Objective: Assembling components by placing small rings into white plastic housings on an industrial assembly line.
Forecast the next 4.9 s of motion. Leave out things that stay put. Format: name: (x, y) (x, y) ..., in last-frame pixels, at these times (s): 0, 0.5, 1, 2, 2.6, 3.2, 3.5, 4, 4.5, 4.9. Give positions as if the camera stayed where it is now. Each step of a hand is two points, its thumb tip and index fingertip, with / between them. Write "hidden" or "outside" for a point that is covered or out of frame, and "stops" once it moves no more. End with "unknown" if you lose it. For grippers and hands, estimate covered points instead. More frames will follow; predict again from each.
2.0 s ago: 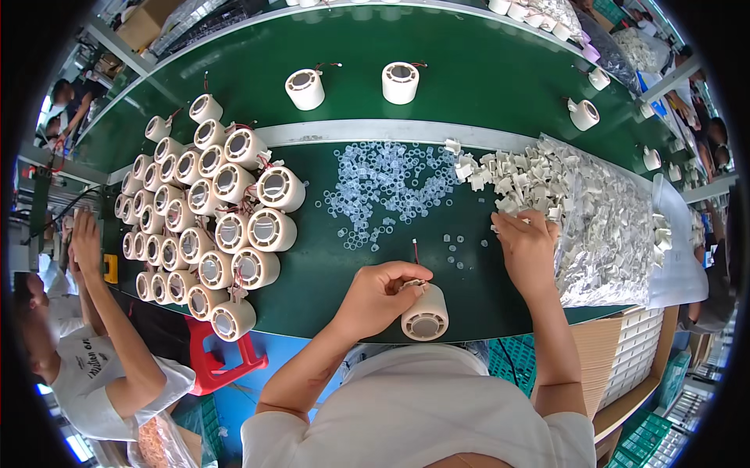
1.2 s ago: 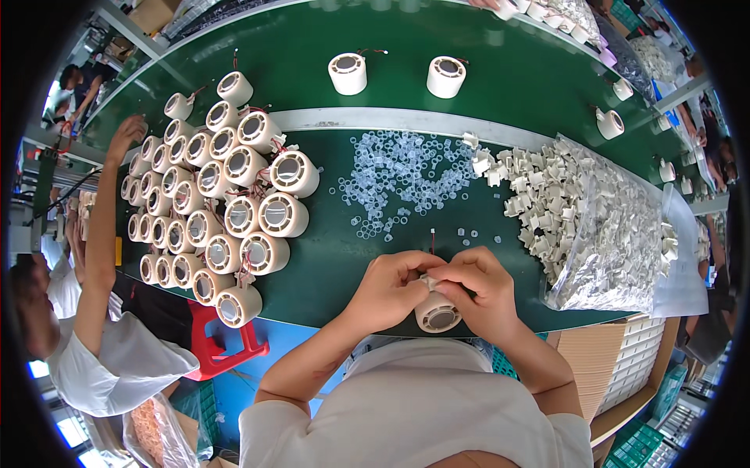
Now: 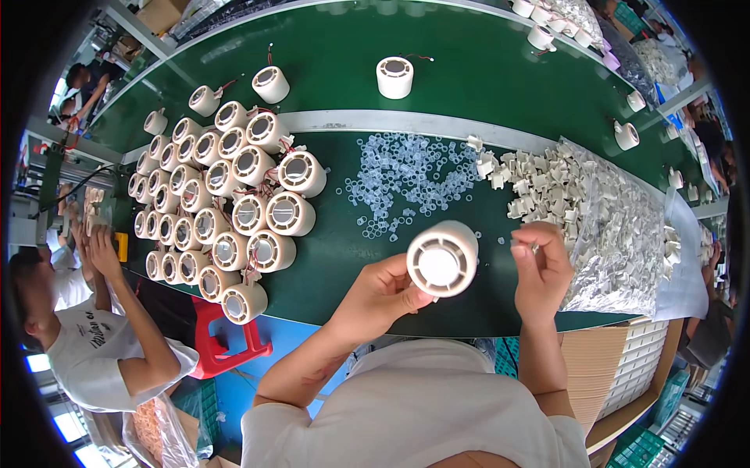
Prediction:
white cylindrical housing: (442, 259) (445, 229) (495, 221) (603, 114) stops
white cylindrical housing: (395, 77) (395, 77) (395, 77) (461, 296) (448, 311) (450, 302) (451, 307) (446, 312) stops
small white plastic clip: (421, 303) (451, 275) hidden hidden hidden hidden hidden hidden hidden hidden
small white plastic clip: hidden hidden hidden hidden hidden hidden hidden hidden (499, 227) (446, 284)
left hand: (433, 293)/(434, 286) (443, 272)/(446, 253) (465, 252)/(450, 249) (455, 306)/(468, 272) (454, 287)/(456, 274) (447, 278)/(451, 267) (450, 281)/(458, 268) (437, 292)/(449, 283) (430, 288)/(444, 279) (430, 288)/(446, 277)
right hand: (507, 248)/(514, 237) (458, 286)/(462, 277) (467, 232)/(494, 180) (464, 259)/(459, 248) (470, 275)/(469, 276) (470, 269)/(468, 270) (463, 258)/(461, 260) (524, 189)/(533, 186) (501, 225)/(502, 217) (453, 288)/(452, 275)

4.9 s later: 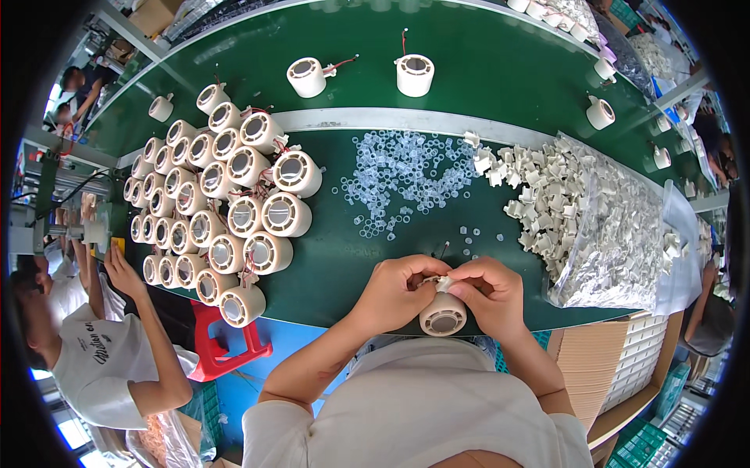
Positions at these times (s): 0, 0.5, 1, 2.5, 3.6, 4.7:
white cylindrical housing: (443, 312) (445, 311) (446, 314) (554, 96) (599, 118) (599, 118)
white cylindrical housing: (414, 75) (414, 75) (414, 75) (494, 87) (464, 307) (448, 302)
small white plastic clip: (444, 283) (437, 285) (417, 312) hidden hidden hidden
left hand: (428, 287)/(444, 275) (432, 286)/(442, 274) (412, 316)/(419, 305) (491, 95)/(479, 72) (454, 286)/(462, 272) (437, 286)/(452, 276)
right hand: (452, 286)/(451, 274) (452, 277)/(442, 271) (473, 199)/(472, 192) (543, 99)/(559, 86) (479, 278)/(476, 277) (481, 271)/(481, 250)

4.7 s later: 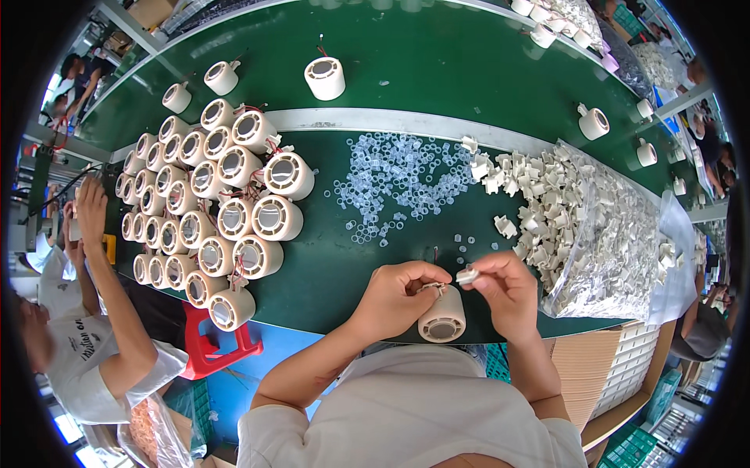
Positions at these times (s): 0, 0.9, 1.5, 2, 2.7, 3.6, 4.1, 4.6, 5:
white cylindrical housing: (441, 315) (430, 315) (425, 307) (407, 249) (534, 91) (575, 120) stops
white cylindrical housing: (325, 78) (325, 78) (325, 78) (325, 78) (438, 74) (440, 319) (434, 319) (433, 321) (426, 318)
small white plastic clip: (468, 276) (421, 291) (405, 307) hidden hidden hidden hidden hidden hidden
left hand: (429, 294)/(445, 284) (423, 299)/(430, 287) (405, 315)/(411, 301) (430, 276)/(429, 256) (435, 89)/(418, 64) (442, 293)/(444, 276) (436, 292)/(446, 282) (425, 300)/(439, 290) (418, 292)/(433, 283)
right hand: (475, 279)/(475, 259) (449, 268)/(434, 260) (443, 225)/(443, 219) (441, 286)/(447, 270) (522, 104)/(538, 83) (453, 270)/(451, 269) (443, 270)/(442, 270) (502, 238)/(510, 228) (504, 244)/(512, 235)

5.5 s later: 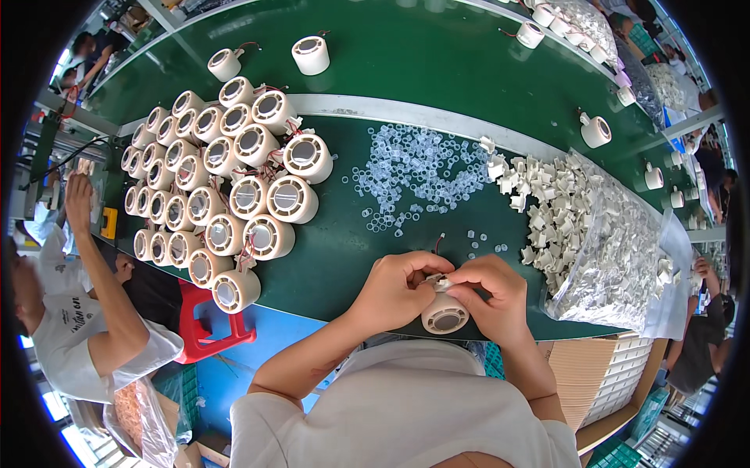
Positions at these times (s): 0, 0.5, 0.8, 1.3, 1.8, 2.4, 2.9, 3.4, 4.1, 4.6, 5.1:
white cylindrical housing: (444, 310) (444, 305) (444, 309) (446, 308) (425, 231) (478, 241) (543, 95) (634, 140) stops
white cylindrical housing: (311, 55) (311, 55) (311, 55) (311, 55) (311, 55) (311, 55) (413, 52) (495, 289) (461, 311) (457, 311) (452, 309)
small white plastic clip: (439, 282) (425, 284) (418, 305) (418, 307) (438, 270) hidden hidden hidden hidden hidden hidden
left hand: (431, 286)/(446, 277) (426, 294)/(434, 283) (414, 312)/(417, 301) (414, 318)/(420, 304) (432, 277)/(434, 257) (455, 272)/(459, 252) (415, 71)/(397, 45) (464, 304)/(490, 270) (455, 287)/(460, 274) (445, 294)/(458, 287) (439, 287)/(454, 280)
right hand: (456, 288)/(453, 276) (458, 253)/(448, 245) (453, 211)/(450, 204) (477, 226)/(479, 219) (479, 242)/(480, 233) (462, 267)/(470, 228) (535, 107)/(553, 89) (480, 259)/(479, 237) (471, 278)/(471, 280) (512, 212)/(511, 203) (504, 239)/(511, 225)

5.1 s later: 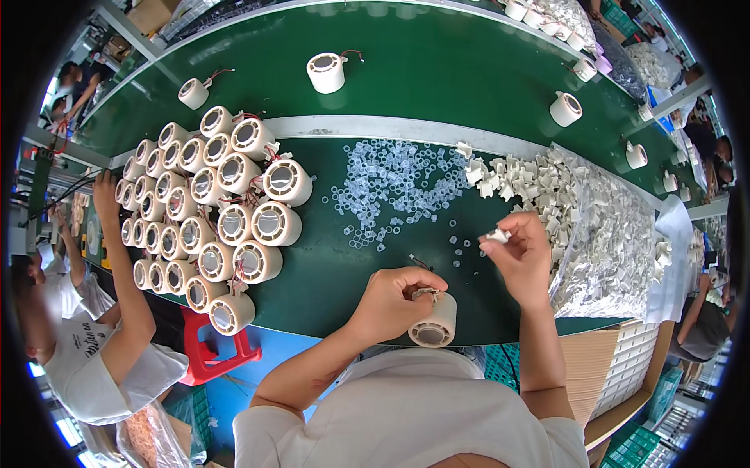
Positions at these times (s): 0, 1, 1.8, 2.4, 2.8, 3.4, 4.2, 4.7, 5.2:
white cylindrical housing: (432, 319) (428, 325) (439, 280) (437, 250) (495, 157) (565, 107) stops
white cylindrical housing: (326, 73) (326, 73) (326, 73) (326, 73) (326, 73) (474, 213) (440, 320) (441, 323) (433, 322)
small white plastic clip: (497, 236) (427, 296) (410, 292) hidden hidden hidden hidden hidden hidden
left hand: (425, 297)/(440, 289) (425, 292)/(437, 283) (414, 309)/(418, 293) (435, 284)/(440, 264) (463, 175)/(447, 168) (459, 241)/(477, 190) (440, 293)/(444, 281) (433, 304)/(449, 295) (426, 302)/(441, 292)
right hand: (487, 243)/(493, 228) (446, 291)/(428, 286) (477, 250)/(483, 244) (444, 290)/(444, 263) (472, 190)/(482, 130) (497, 196)/(485, 189) (464, 281)/(462, 280) (504, 265)/(498, 251) (502, 266)/(502, 249)

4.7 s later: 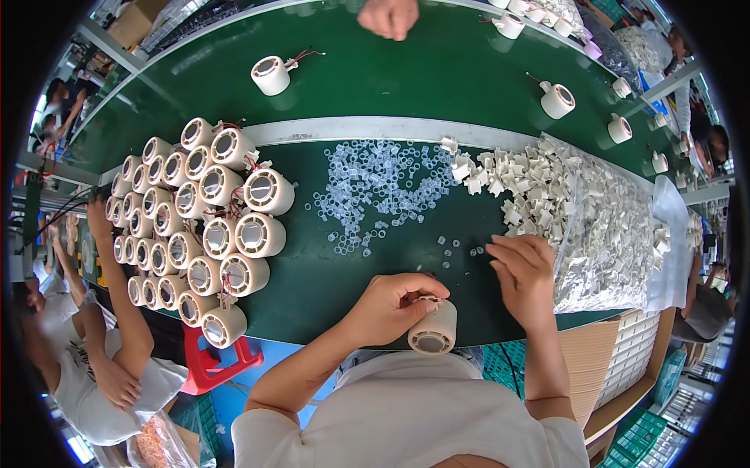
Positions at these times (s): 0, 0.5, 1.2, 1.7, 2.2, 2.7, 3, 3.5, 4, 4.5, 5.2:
white cylindrical housing: (432, 326) (416, 329) (414, 336) (407, 333) (402, 343) (334, 299) (319, 300) (298, 363) (480, 100) (491, 110) (491, 110)
white cylindrical housing: (224, 325) (224, 325) (224, 325) (224, 325) (224, 325) (224, 325) (224, 325) (224, 325) (252, 335) (400, 332) (408, 334)
small white plastic clip: hidden (491, 256) (422, 303) (406, 304) (393, 337) (410, 303) (408, 292) hidden hidden hidden hidden
left hand: (424, 307)/(440, 297) (416, 305)/(432, 294) (411, 313)/(432, 296) (407, 311)/(413, 300) (392, 345)/(392, 331) (404, 305)/(409, 290) (397, 293)/(397, 271) (370, 330)/(364, 294) (278, 337)/(251, 326) (409, 328)/(396, 308) (405, 311)/(413, 296)
right hand: (496, 263)/(489, 250) (494, 264)/(494, 247) (442, 306)/(432, 298) (432, 269)/(420, 264) (407, 231)/(403, 232) (443, 267)/(445, 258) (418, 305)/(419, 292) (413, 304)/(368, 278) (488, 101)/(492, 68) (403, 296)/(401, 288) (420, 291)/(421, 289)

